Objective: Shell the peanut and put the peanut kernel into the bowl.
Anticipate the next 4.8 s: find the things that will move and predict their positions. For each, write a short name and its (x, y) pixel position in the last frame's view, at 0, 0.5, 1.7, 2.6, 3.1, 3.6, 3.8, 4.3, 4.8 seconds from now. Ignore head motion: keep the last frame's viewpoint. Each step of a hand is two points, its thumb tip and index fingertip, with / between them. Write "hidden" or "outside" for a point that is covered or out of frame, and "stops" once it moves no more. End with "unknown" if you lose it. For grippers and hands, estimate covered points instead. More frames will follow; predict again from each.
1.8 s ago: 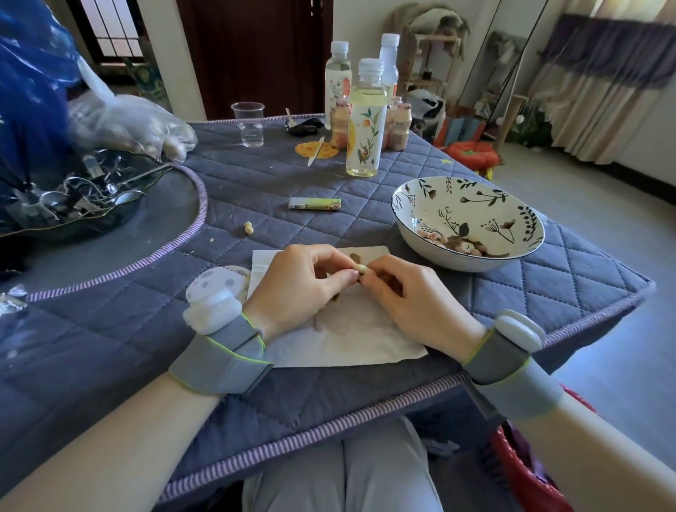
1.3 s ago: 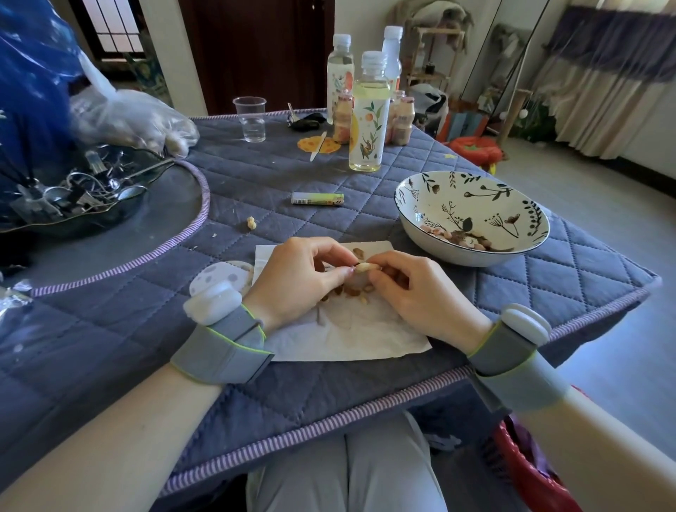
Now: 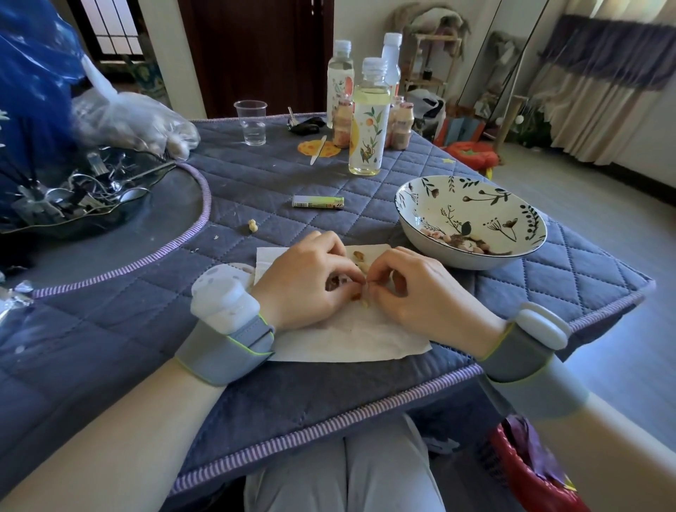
peanut: (252, 226) (252, 226) (252, 226) (252, 226) (252, 226) (252, 226) (251, 224) (258, 205) (309, 220)
left hand: (361, 282)/(363, 280) (358, 286)/(355, 287) (368, 220)/(366, 224) (454, 218)/(454, 225) (365, 185)/(365, 194) (233, 242)/(237, 247) (230, 246)/(237, 242) (229, 238)/(234, 233) (298, 201)/(293, 237)
right hand: (366, 285)/(365, 282) (365, 290)/(367, 285) (417, 226)/(404, 221) (474, 223)/(460, 234) (399, 187)/(389, 194) (289, 214)/(278, 217) (268, 214)/(260, 210) (256, 205)/(263, 207) (310, 222)/(317, 208)

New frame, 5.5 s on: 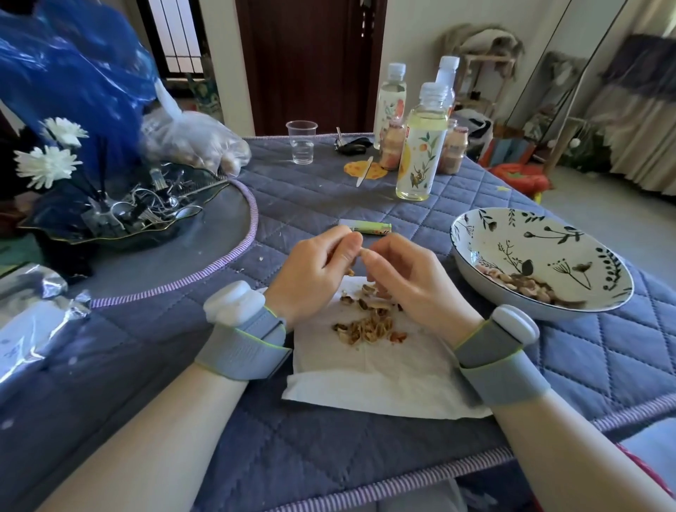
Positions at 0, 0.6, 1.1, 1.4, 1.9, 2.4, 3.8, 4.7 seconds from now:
peanut: (361, 250) (368, 251) (369, 252) (365, 248) (371, 244) stops
left hand: (358, 233)/(350, 265) (367, 233)/(357, 270) (366, 234)/(358, 270) (359, 228)/(356, 266) (369, 228)/(371, 245) (373, 231)/(370, 248) (362, 226)/(375, 233) (365, 231)/(384, 239)
right hand: (360, 253)/(365, 267) (370, 249)/(381, 277) (371, 249)/(380, 276) (366, 250)/(369, 272) (370, 248)/(374, 274) (374, 243)/(373, 276) (366, 245)/(365, 265) (376, 243)/(373, 273)

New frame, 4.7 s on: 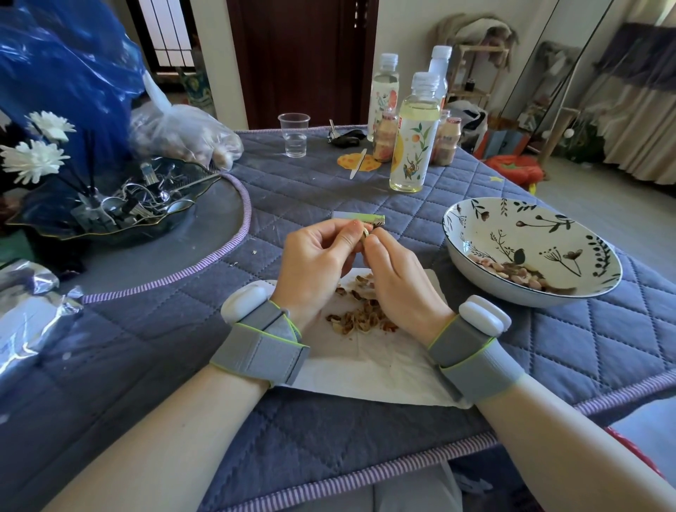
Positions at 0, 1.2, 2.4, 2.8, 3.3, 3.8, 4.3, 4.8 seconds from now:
peanut: (365, 231) (410, 297) (417, 308) (409, 306) stops
left hand: (357, 221)/(376, 229) (405, 292)/(413, 292) (402, 322)/(412, 318) (402, 308)/(407, 307) (395, 317)/(403, 311) (405, 321)/(409, 314) (394, 310)/(414, 306) (390, 312)/(410, 303)
right hand: (368, 234)/(366, 263) (416, 295)/(423, 315) (438, 293)/(446, 318) (436, 291)/(444, 318) (425, 297)/(426, 306) (426, 296)/(429, 305) (423, 303)/(430, 309) (418, 315)/(420, 301)

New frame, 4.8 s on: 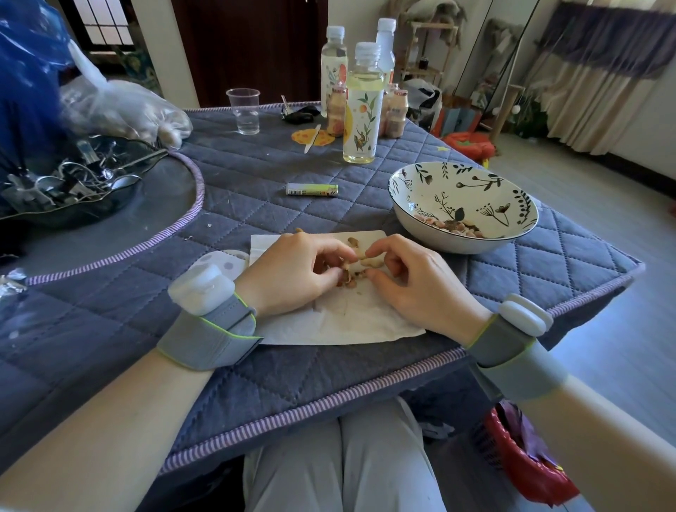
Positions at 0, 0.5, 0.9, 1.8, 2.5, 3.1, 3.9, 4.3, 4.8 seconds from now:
peanut: (357, 265) (355, 257) (361, 255) (362, 243) (361, 267) hidden hidden hidden hidden
left hand: (342, 268)/(360, 259) (350, 253)/(361, 241) (356, 260)/(366, 240) (354, 240)/(358, 236) (357, 283)/(363, 280) (340, 269)/(337, 273) (368, 284)/(362, 280) (419, 213)/(425, 207) (447, 212)/(451, 207)
right hand: (367, 268)/(368, 255) (350, 267)/(364, 271) (372, 254)/(372, 265) (370, 244)/(371, 260) (366, 258)/(362, 250) (343, 282)/(340, 280) (387, 245)/(385, 240) (482, 179)/(467, 177) (469, 206)/(460, 213)

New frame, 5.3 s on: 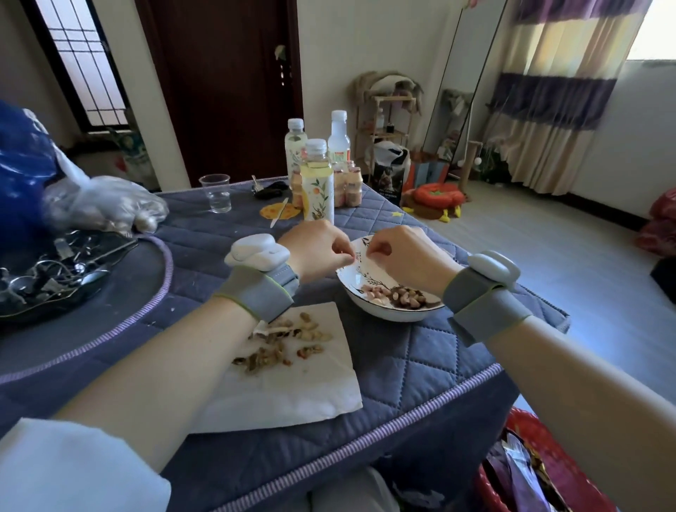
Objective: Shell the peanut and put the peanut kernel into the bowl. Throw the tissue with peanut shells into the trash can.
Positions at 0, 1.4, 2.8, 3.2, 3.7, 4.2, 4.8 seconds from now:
white tissue with peanut shells: (283, 367) (283, 367) (281, 356) (282, 352) (284, 351) (281, 347) (353, 289)
left hand: (354, 256)/(356, 260) (213, 310)/(228, 298) (226, 329)/(203, 348) (227, 322)/(220, 322) (223, 347)/(213, 310) (234, 345)/(242, 340) (289, 279)/(301, 281)
right hand: (373, 249)/(367, 255) (266, 324)/(266, 329) (338, 321)/(344, 331) (345, 326)/(335, 326) (335, 317)/(337, 320) (341, 347)/(333, 339) (414, 306)/(411, 290)

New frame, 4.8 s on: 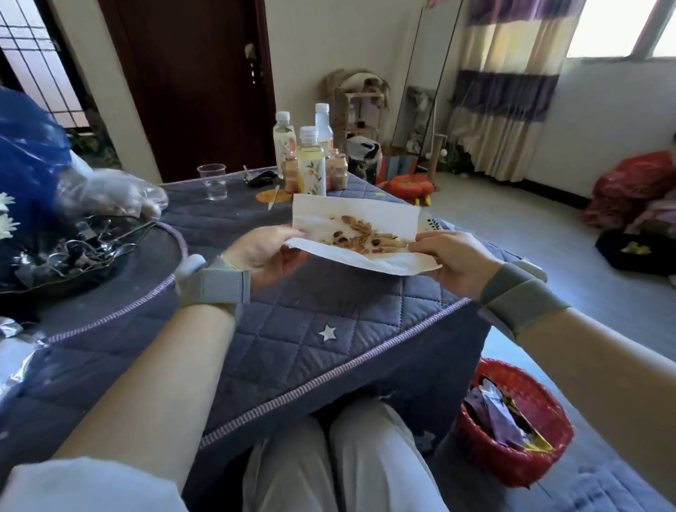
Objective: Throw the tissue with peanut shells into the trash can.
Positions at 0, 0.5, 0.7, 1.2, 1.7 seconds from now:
white tissue with peanut shells: (359, 238) (590, 252) (618, 294) (559, 368) (512, 406)
left hand: (307, 233)/(319, 232) (530, 246)/(542, 243) (558, 286)/(571, 279) (534, 350)/(539, 358) (489, 383)/(487, 385)
right hand: (408, 247)/(404, 237) (647, 267)/(639, 257) (673, 308)/(667, 300) (597, 383)/(584, 374) (542, 415)/(533, 410)

